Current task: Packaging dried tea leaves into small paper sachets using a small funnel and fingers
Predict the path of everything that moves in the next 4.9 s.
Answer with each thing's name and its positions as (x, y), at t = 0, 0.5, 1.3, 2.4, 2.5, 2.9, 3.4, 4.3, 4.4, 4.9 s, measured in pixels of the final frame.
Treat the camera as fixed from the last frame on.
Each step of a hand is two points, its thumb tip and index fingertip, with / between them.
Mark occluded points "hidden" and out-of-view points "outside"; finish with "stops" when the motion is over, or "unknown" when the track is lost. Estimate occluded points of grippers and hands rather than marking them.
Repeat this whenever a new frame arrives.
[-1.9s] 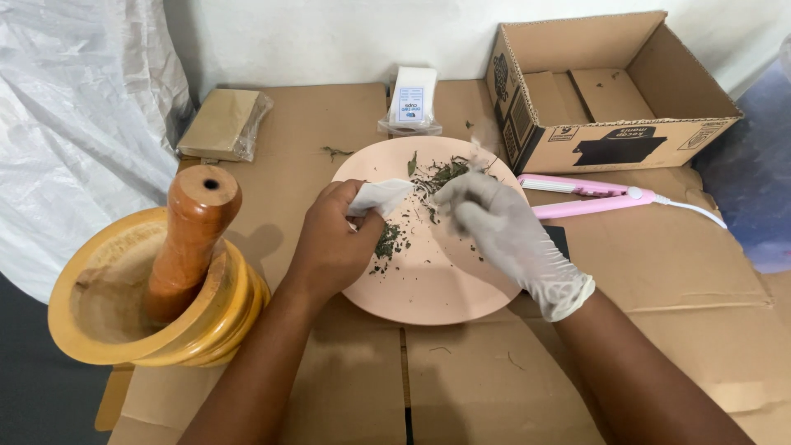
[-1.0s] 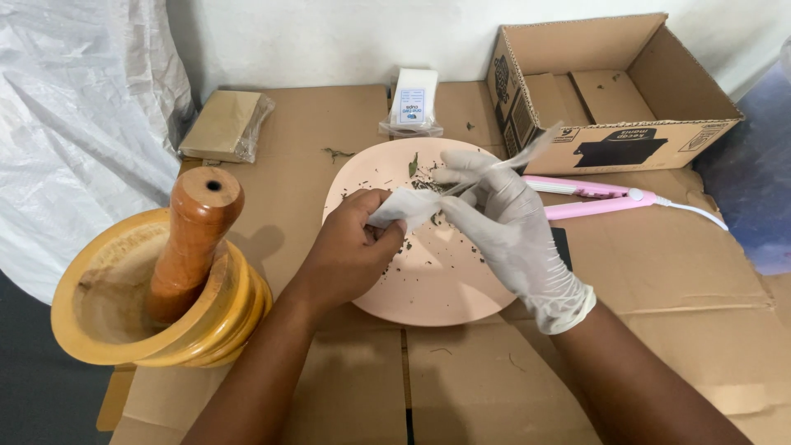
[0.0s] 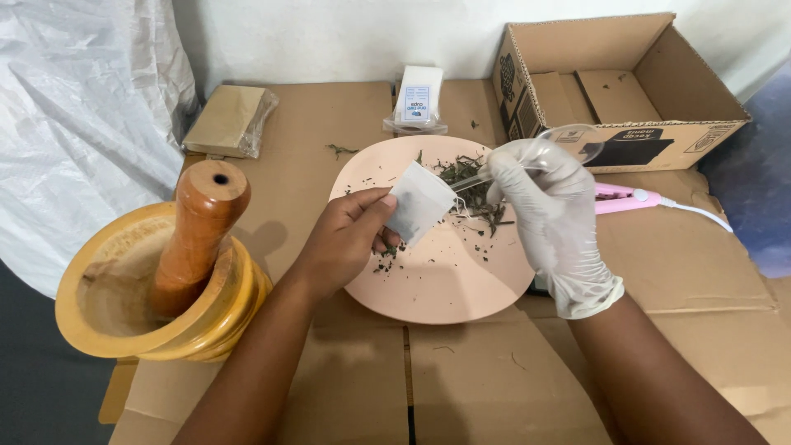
clear plastic spoon: (522, 162) (498, 172) (492, 180) (498, 175) (504, 175) (499, 180) (488, 193) (497, 181) stops
right hand: (483, 150)/(486, 152) (459, 177)/(469, 170) (440, 196)/(452, 178) (448, 190)/(457, 173) (456, 187)/(465, 170) (440, 194)/(451, 174) (437, 199)/(452, 180) (446, 201)/(456, 178) (450, 198)/(460, 174) (450, 204)/(456, 185)

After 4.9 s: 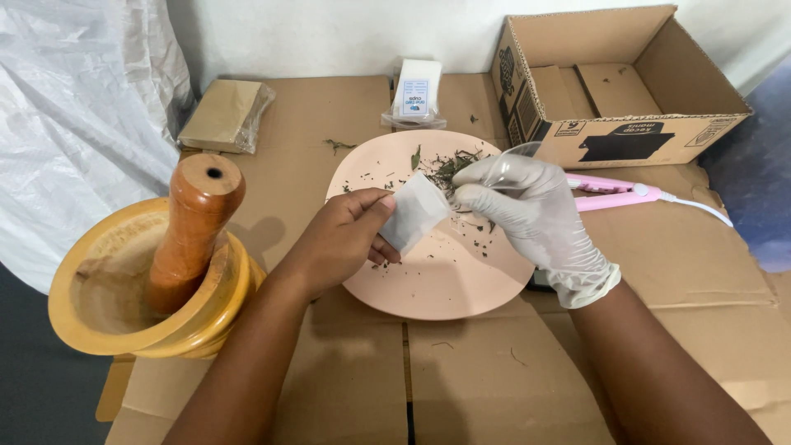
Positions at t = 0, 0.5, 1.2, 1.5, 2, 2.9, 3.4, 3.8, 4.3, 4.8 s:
white paper tea sachet: (414, 211) (409, 206) (406, 194) (404, 194) (416, 196) (360, 173) (363, 176) (362, 178) (379, 202) (379, 193)
clear plastic spoon: (497, 173) (497, 177) (516, 162) (526, 161) (508, 174) (418, 226) (394, 240) (419, 207) (421, 213) (420, 215)
left hand: (386, 204)/(404, 206) (382, 200)/(402, 203) (379, 195)/(386, 188) (377, 191)/(384, 188) (385, 192)/(396, 189) (323, 170)/(343, 171) (326, 172)/(344, 173) (324, 171)/(342, 176) (352, 191)/(363, 198) (350, 182)/(364, 188)
right hand: (449, 200)/(455, 181) (443, 193)/(457, 166) (500, 141)/(488, 154) (508, 142)/(493, 150) (453, 184)/(452, 175) (446, 236)/(421, 187) (419, 242)/(397, 222) (448, 218)/(427, 203) (449, 222)/(435, 219) (443, 218)/(427, 215)

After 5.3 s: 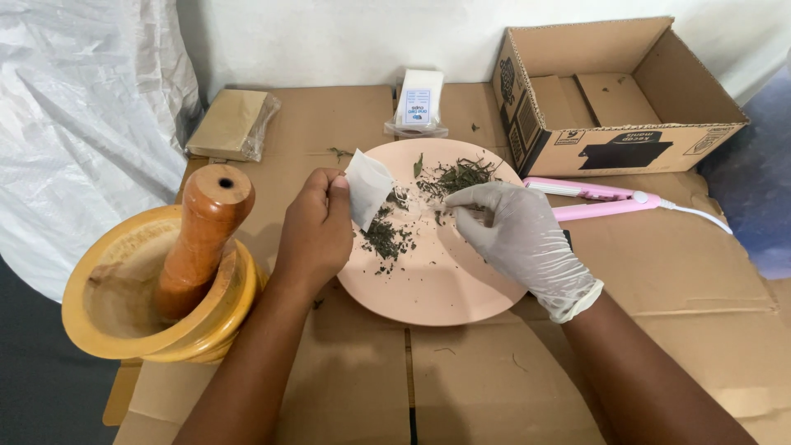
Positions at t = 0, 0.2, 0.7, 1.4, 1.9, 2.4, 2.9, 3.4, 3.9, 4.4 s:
white paper tea sachet: (367, 188) (368, 189) (367, 190) (391, 195) (391, 193) (362, 179) (398, 193) (403, 200) (385, 187) (417, 196)
clear plastic spoon: (430, 205) (433, 200) (433, 202) (446, 174) (442, 174) (461, 193) hidden hidden hidden hidden
left hand: (333, 179)/(350, 184) (332, 178)/(348, 185) (334, 180)/(349, 186) (356, 188)/(375, 193) (355, 191)/(369, 192) (340, 185)/(355, 184) (365, 187)/(377, 185) (369, 191)/(383, 192) (352, 184)/(362, 182) (382, 195)/(394, 192)
right hand: (459, 217)/(446, 205) (464, 213)/(450, 201) (463, 216)/(451, 203) (471, 183)/(456, 173) (471, 177)/(452, 174) (477, 193)/(463, 188) (428, 220)/(426, 175) (433, 205)/(424, 182) (476, 193)/(457, 162) (432, 209)/(428, 195)

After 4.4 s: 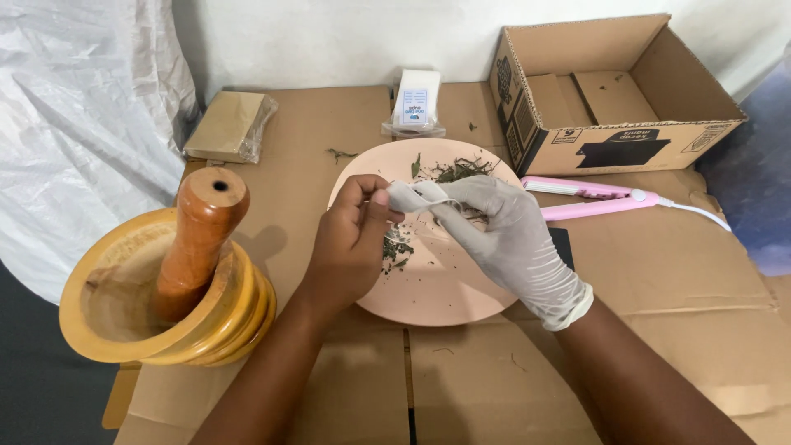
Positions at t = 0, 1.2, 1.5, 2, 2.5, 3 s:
white paper tea sachet: (413, 197) (410, 219) (410, 223) (417, 206) (425, 208) (412, 226)
left hand: (378, 196)/(390, 192) (416, 227)/(410, 206) (403, 218)/(405, 217) (416, 218)/(411, 207) (424, 235)/(416, 199) (417, 214)/(409, 233)
right hand: (428, 210)/(424, 195) (419, 211)/(417, 193) (422, 209)/(417, 199) (430, 221)/(429, 216) (427, 204)/(422, 189) (422, 212)/(414, 210)

